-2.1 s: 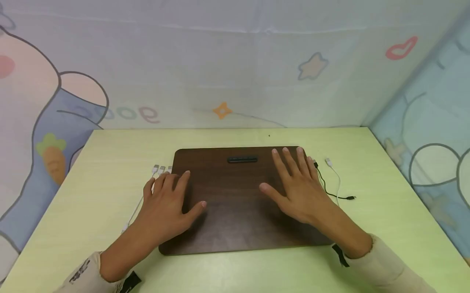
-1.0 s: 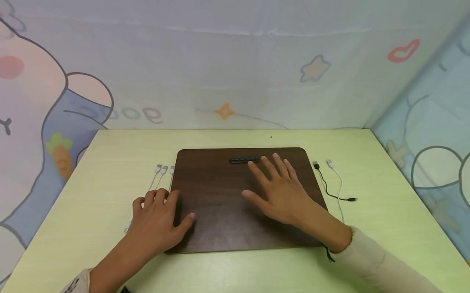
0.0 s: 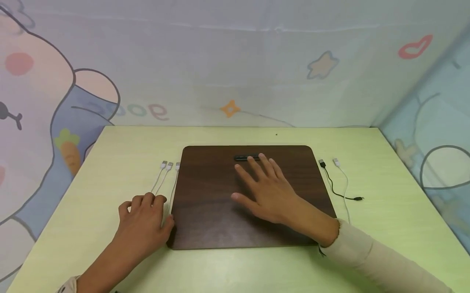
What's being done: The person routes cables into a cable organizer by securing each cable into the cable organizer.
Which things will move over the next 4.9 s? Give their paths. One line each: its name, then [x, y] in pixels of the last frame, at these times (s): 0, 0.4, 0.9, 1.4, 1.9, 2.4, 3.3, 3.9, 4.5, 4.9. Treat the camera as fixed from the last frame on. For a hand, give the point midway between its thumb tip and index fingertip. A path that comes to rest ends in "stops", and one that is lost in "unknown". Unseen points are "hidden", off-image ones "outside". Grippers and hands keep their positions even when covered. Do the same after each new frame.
left hand: [171, 207] [167, 214] [165, 222] [162, 224] [156, 224] [155, 224] [156, 224] [158, 223] stops
right hand: [233, 178] [227, 181] [217, 182] unknown

